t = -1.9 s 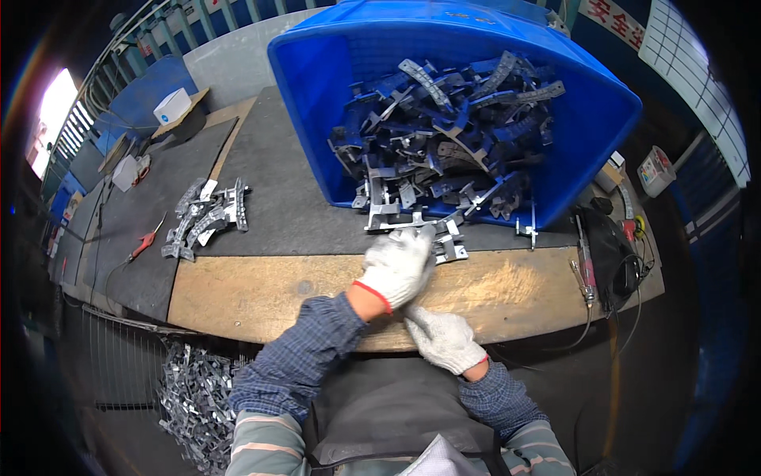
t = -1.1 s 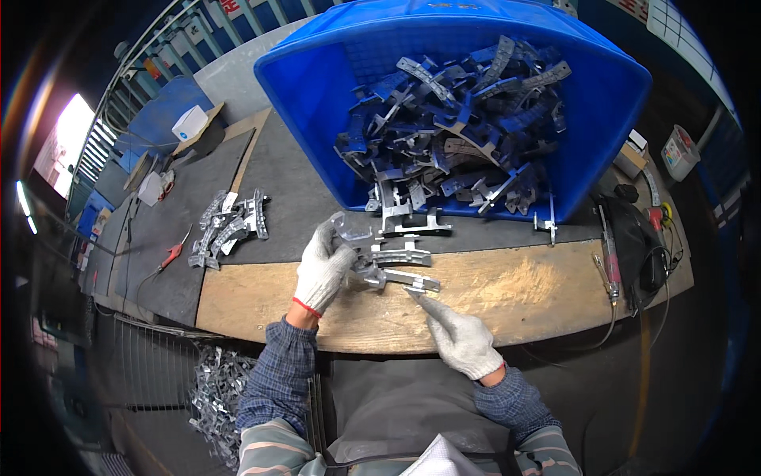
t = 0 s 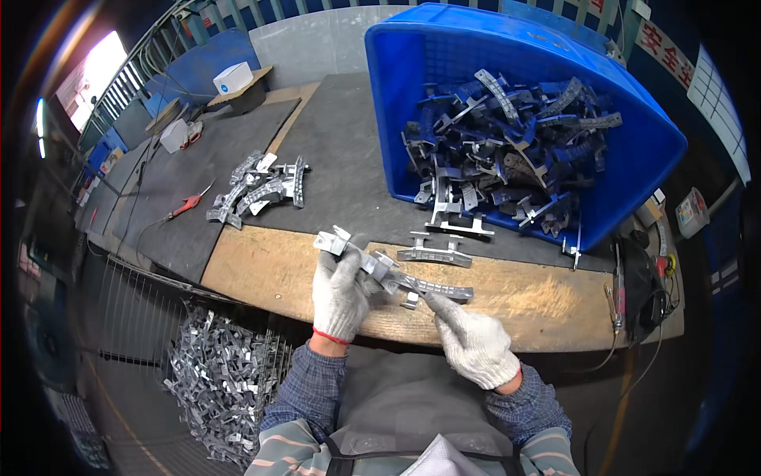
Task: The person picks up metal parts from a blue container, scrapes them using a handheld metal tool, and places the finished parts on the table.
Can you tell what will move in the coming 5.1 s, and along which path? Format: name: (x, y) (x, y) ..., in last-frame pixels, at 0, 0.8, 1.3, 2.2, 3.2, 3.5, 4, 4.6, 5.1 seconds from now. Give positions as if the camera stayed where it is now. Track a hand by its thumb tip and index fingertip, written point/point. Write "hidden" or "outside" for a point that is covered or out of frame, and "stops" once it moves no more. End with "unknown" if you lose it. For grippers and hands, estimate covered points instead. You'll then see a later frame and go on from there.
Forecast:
thin metal scraping tool: (411, 288) (420, 305) (425, 314) (447, 283) (438, 297) (439, 300) (438, 302) (436, 305) (447, 299)
curved metal bracket: (357, 256) (437, 302) (281, 191) (281, 191) (281, 191) (281, 191) (281, 191) hidden hidden
curved metal bracket: (436, 290) (436, 290) (436, 290) (439, 292) (393, 273) (396, 289) (436, 322) hidden hidden
curved metal bracket: (435, 255) (435, 255) (435, 255) (435, 255) (435, 255) (435, 255) (435, 255) (435, 255) (443, 235)
left hand: (366, 261)/(358, 237) (417, 312)/(425, 276) (332, 220)/(318, 188) (436, 292)/(437, 271) (390, 268)/(372, 242) (396, 289)/(381, 257) (432, 314)/(441, 281) (379, 232)/(380, 202) (430, 243)/(439, 219)
right hand: (443, 321)/(428, 291) (431, 322)/(420, 323) (442, 335)/(437, 319) (468, 317)/(462, 293) (461, 330)/(453, 302) (460, 329)/(454, 304) (443, 328)/(434, 320) (454, 327)/(447, 310) (462, 325)/(458, 305)

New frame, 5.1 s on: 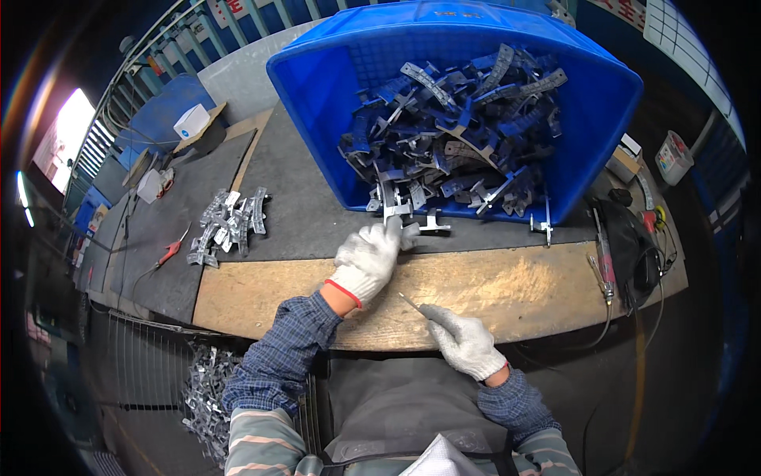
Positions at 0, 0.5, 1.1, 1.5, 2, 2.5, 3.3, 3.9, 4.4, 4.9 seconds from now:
thin metal scraping tool: (410, 302) (394, 294) (398, 296) (403, 299) (412, 296) (420, 294) (422, 285) (427, 276) (402, 295) (401, 298)
curved metal bracket: (402, 238) (393, 288) (385, 284) (352, 277) (421, 321) (255, 206) (285, 213) stops
curved metal bracket: (388, 196) (388, 196) (388, 196) (388, 196) (388, 196) (388, 196) (396, 249) (400, 269) (397, 293) (391, 286)
left hand: (389, 248)/(393, 224) (400, 298)/(403, 266) (390, 294)/(393, 262) (355, 271)/(345, 248) (412, 314)/(412, 292) (273, 224)/(248, 204) (387, 258)/(372, 225) (390, 268)/(392, 236) (395, 304)/(403, 270) (391, 294)/(388, 262)
right hand: (430, 326)/(424, 307) (424, 324)/(410, 295) (427, 326)/(414, 298) (428, 326)/(416, 302) (421, 322)/(407, 317) (440, 312)/(435, 298) (440, 311)/(435, 292) (446, 310)/(442, 285) (425, 321)/(414, 292) (427, 327)/(413, 301)

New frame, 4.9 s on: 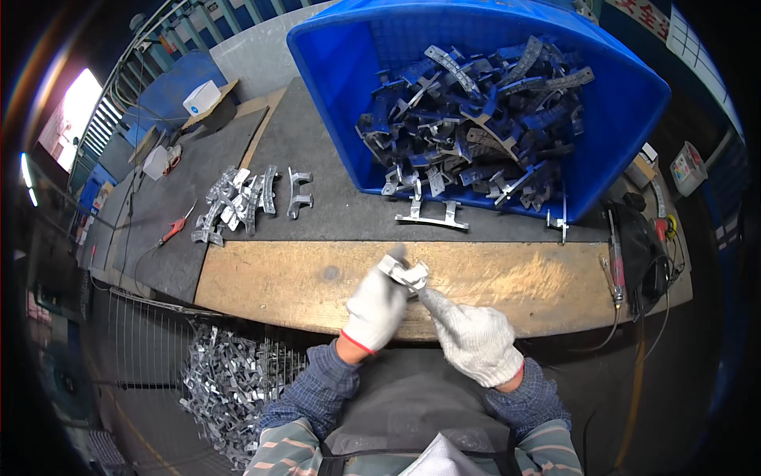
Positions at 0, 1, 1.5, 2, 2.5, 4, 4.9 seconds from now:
thin metal scraping tool: (415, 287) (427, 284) (431, 283) (475, 264) (437, 254) (425, 289) (435, 280)
curved metal bracket: (404, 274) (434, 303) (286, 192) (286, 192) (286, 192) (286, 192) hidden
curved metal bracket: (432, 219) (432, 219) (432, 219) (447, 208) (437, 290) (389, 294) (280, 182)
left hand: (403, 281)/(402, 248) (422, 299)/(428, 270) (363, 224)/(362, 194) (433, 223)/(446, 193) (432, 297)/(435, 258) (395, 291)/(378, 252) (310, 188)/(285, 165)
right hand: (440, 318)/(427, 290) (432, 320)/(421, 312) (452, 306)/(447, 290) (486, 293)/(475, 275) (456, 287)/(447, 258) (447, 317)/(438, 290) (457, 305)/(453, 290)

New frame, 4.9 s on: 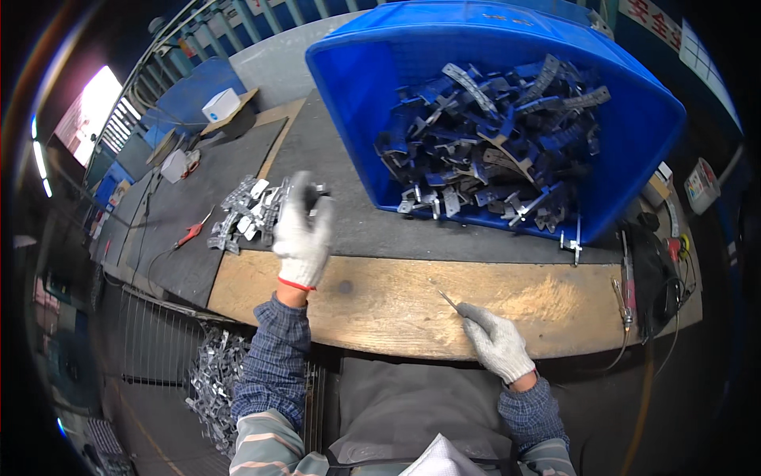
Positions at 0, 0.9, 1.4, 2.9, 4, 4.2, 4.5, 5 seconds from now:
curved metal bracket: hidden (447, 220) (427, 266) (394, 276) (283, 186) (300, 169) stops
left hand: (327, 204)/(303, 180) (455, 221)/(457, 180) (412, 274)/(429, 236) (398, 266)/(381, 238) (309, 203)/(279, 182) (421, 186)/(399, 154) (473, 159)/(453, 144) (401, 250)/(387, 204)

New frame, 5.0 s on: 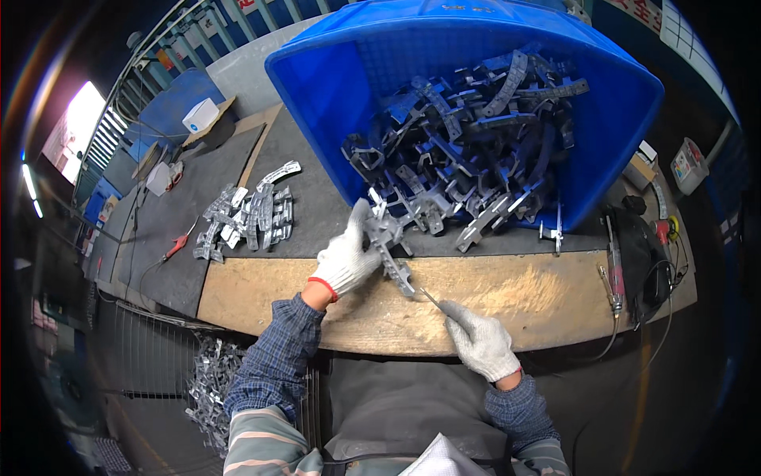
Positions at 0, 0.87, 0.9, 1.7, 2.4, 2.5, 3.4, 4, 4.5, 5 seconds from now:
thin metal scraping tool: (430, 297) (420, 288) (417, 289) (406, 305) hidden hidden (395, 306) (413, 287) (425, 307) (413, 302)
curved metal bracket: (390, 252) (396, 292) (396, 295) (353, 284) (404, 306) (393, 289) hidden hidden hidden hidden
curved metal bracket: hidden (380, 223) (380, 223) (380, 223) (380, 223) (380, 223) (388, 226) (398, 298) (413, 309) (363, 284)
left hand: (378, 249)/(362, 204) (404, 298)/(399, 263) (405, 301)/(400, 266) (355, 282)/(342, 258) (394, 316)/(389, 277) (387, 306)/(377, 268) (387, 233)/(405, 220) (398, 292)/(400, 273) (399, 312)/(414, 278) (357, 279)/(343, 256)
right hand: (450, 323)/(445, 305) (442, 321)/(434, 294) (439, 321)/(430, 293) (432, 334)/(418, 307) (418, 331)/(409, 310) (422, 328)/(413, 311) (417, 326)/(410, 310) (440, 319)/(431, 291) (442, 322)/(430, 297) (440, 333)/(428, 310)

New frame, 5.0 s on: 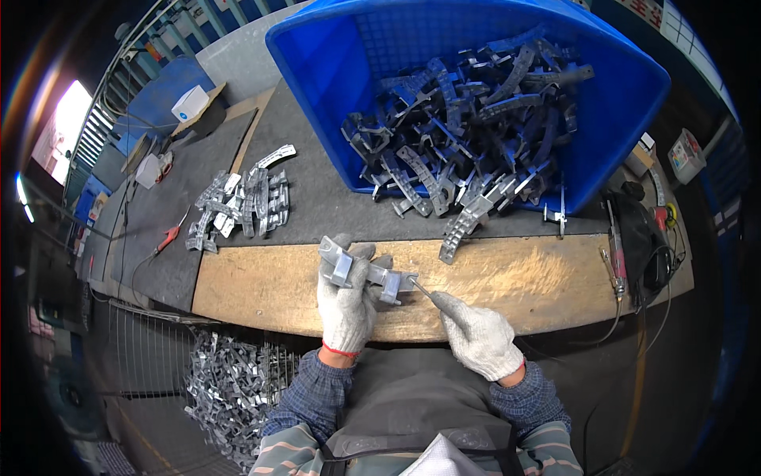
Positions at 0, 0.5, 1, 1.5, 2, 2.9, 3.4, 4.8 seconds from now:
thin metal scraping tool: (420, 287) (426, 288) (432, 290) (434, 295) (419, 276) (415, 291) hidden (405, 293)
curved metal bracket: (366, 269) (441, 317) (245, 186) (245, 193) stops
curved metal bracket: (460, 230) (460, 230) (460, 230) (449, 204) (410, 273) (358, 255) (435, 311) hidden
left hand: (362, 264)/(345, 240) (432, 306)/(434, 270) (264, 188)/(240, 175) (443, 234)/(443, 192) (404, 279)/(411, 248) (363, 250)/(355, 229) (419, 312)/(420, 273) (416, 189)/(380, 161)
right hand: (448, 317)/(436, 294) (435, 314)/(423, 309) (456, 309)/(449, 293) (454, 312)/(446, 294) (448, 310)/(437, 286) (446, 326)/(432, 297) (440, 314)/(431, 302) (432, 315)/(424, 297)

